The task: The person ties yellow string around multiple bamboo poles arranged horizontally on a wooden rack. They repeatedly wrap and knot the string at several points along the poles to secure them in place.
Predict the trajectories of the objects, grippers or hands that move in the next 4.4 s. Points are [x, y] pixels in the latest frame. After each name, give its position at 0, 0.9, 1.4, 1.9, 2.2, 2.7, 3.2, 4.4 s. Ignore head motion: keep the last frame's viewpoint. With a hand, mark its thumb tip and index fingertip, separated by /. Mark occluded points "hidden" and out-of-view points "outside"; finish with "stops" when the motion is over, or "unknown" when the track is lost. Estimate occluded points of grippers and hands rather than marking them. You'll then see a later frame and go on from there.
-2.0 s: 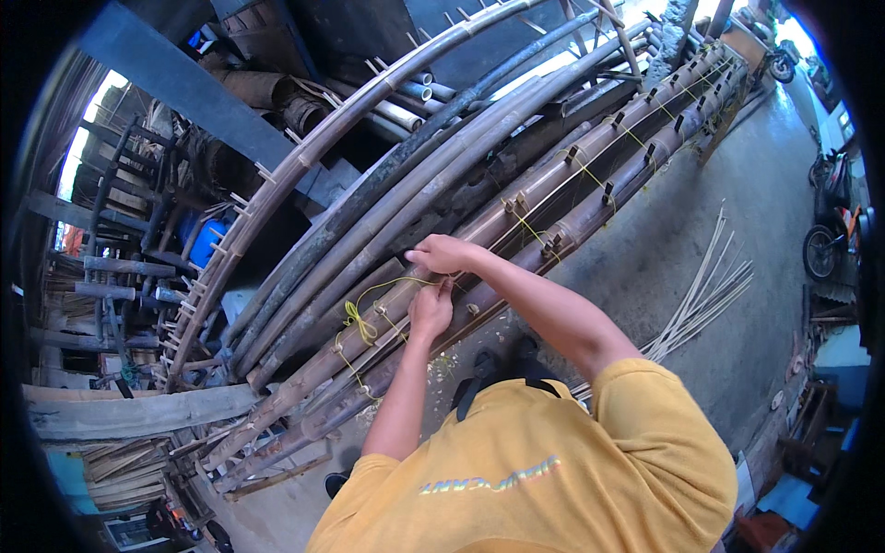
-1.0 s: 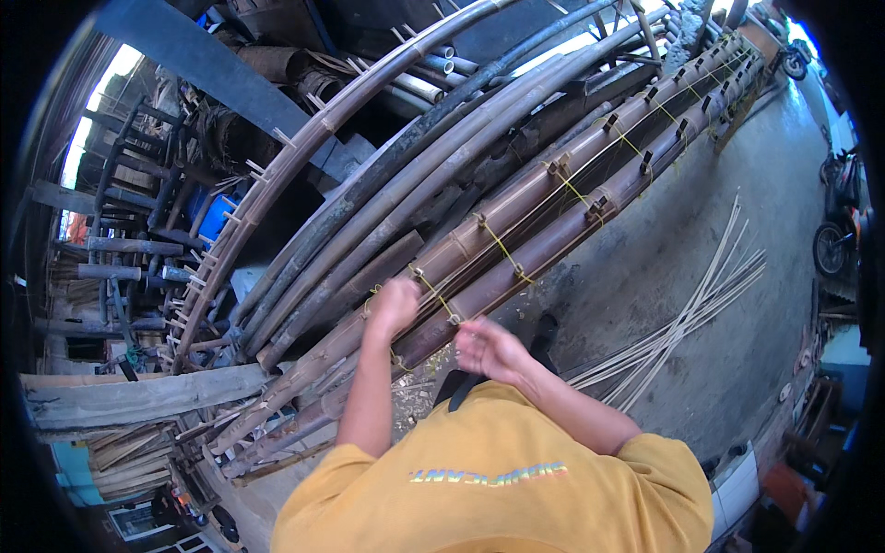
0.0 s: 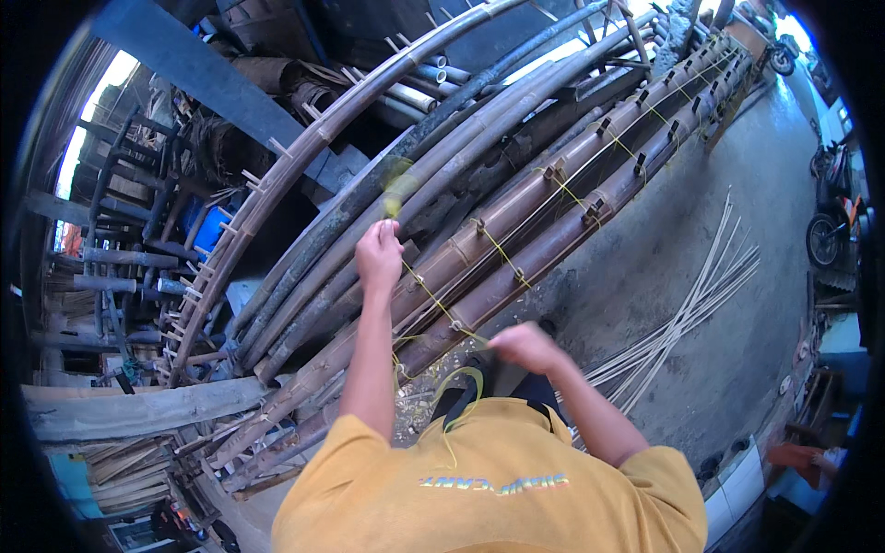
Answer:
thin bamboo strip: hidden hidden hidden hidden hidden [688, 326] [753, 301] [702, 144]
yellow string: [397, 362] [347, 404] [388, 357] hidden hidden hidden hidden hidden
left hand: [390, 227]/[397, 230] [395, 342]/[394, 335] [363, 320]/[374, 322] [411, 243]/[402, 237] [634, 289]/[630, 285] [648, 361]/[647, 352] [640, 363]/[631, 358] [582, 162]/[562, 165]
right hand: [508, 333]/[513, 345] [337, 326]/[353, 314] [397, 410]/[414, 409] [523, 369]/[527, 340] [635, 328]/[635, 326] [649, 352]/[647, 356] [706, 344]/[704, 348] [684, 143]/[675, 149]

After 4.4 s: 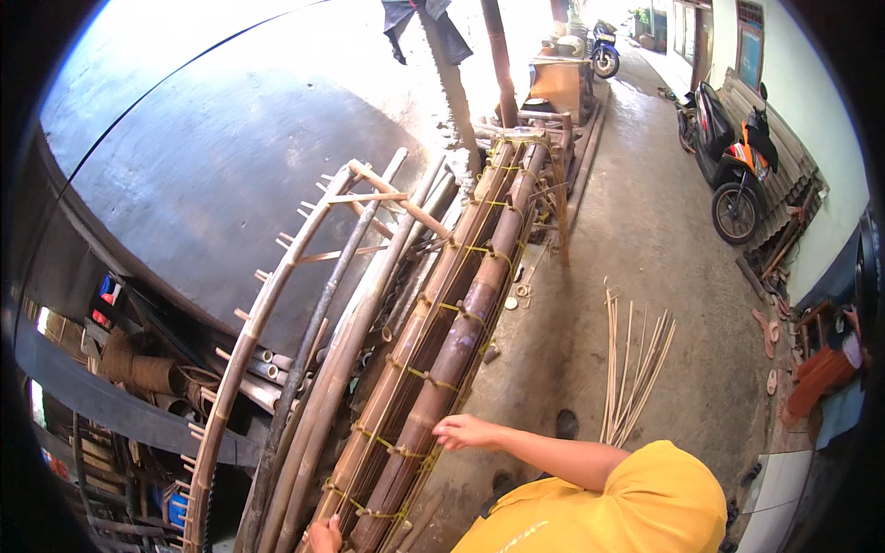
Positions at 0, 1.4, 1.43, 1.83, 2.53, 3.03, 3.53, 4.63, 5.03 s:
thin bamboo strip: [440, 445] [481, 220] [482, 224] [482, 217] [458, 211] stops
yellow string: [514, 141] [514, 141] [514, 141] [514, 141] [514, 141] [512, 137] [528, 153] [513, 143] [513, 143]
left hand: [332, 517]/[325, 516] [502, 198]/[499, 200] [502, 199]/[498, 201] [506, 191]/[503, 194] [465, 181]/[462, 189] [520, 163]/[515, 170] [515, 161]/[514, 166] [493, 233]/[482, 235] [487, 217]/[486, 223]
right hand: [440, 428]/[436, 433] [538, 193]/[533, 200] [535, 187]/[528, 192] [469, 169]/[475, 173] [556, 194]/[560, 197] [505, 119]/[504, 130] [537, 139]/[542, 147] [523, 205]/[514, 210] [449, 202]/[456, 212]

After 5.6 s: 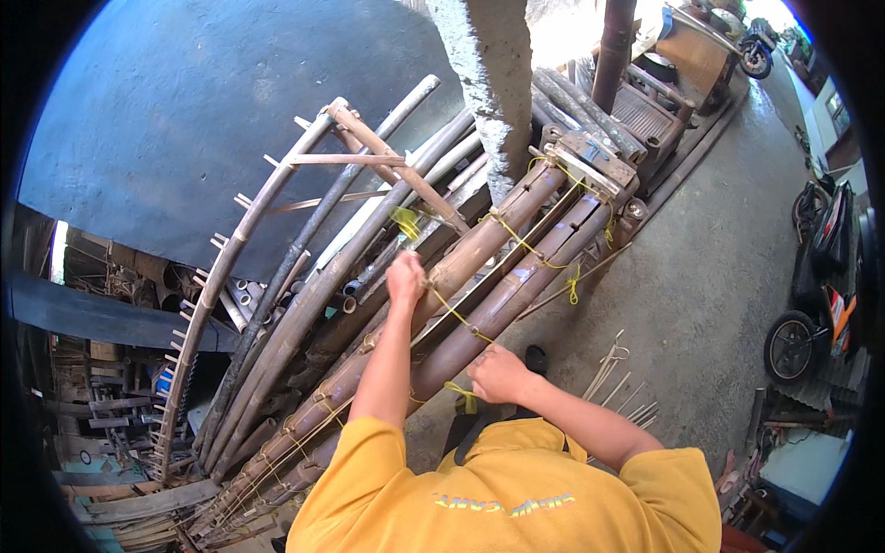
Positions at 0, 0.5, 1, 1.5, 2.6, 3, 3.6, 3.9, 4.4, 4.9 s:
yellow string: [381, 358] [372, 358] [395, 385] [391, 366] [382, 367] stops
yellow string: [332, 412] [332, 412] [332, 412] [332, 412] [344, 422] [344, 406] [353, 393] stops
left hand: [412, 253]/[414, 256] [404, 360]/[396, 352] [395, 356]/[397, 354] [357, 291]/[363, 292] [342, 393]/[348, 392] [321, 343]/[325, 342] [309, 425]/[313, 416] [310, 422]/[312, 416] [291, 375]/[295, 373] [244, 412]/[248, 407]
right hand: [475, 385]/[482, 377] [368, 373]/[363, 379] [403, 432]/[415, 432] [523, 380]/[513, 387] [348, 457]/[368, 460] [359, 464]/[363, 455] [243, 444]/[253, 443] [261, 429]/[281, 440] [324, 491]/[336, 488] [326, 477]/[316, 480]

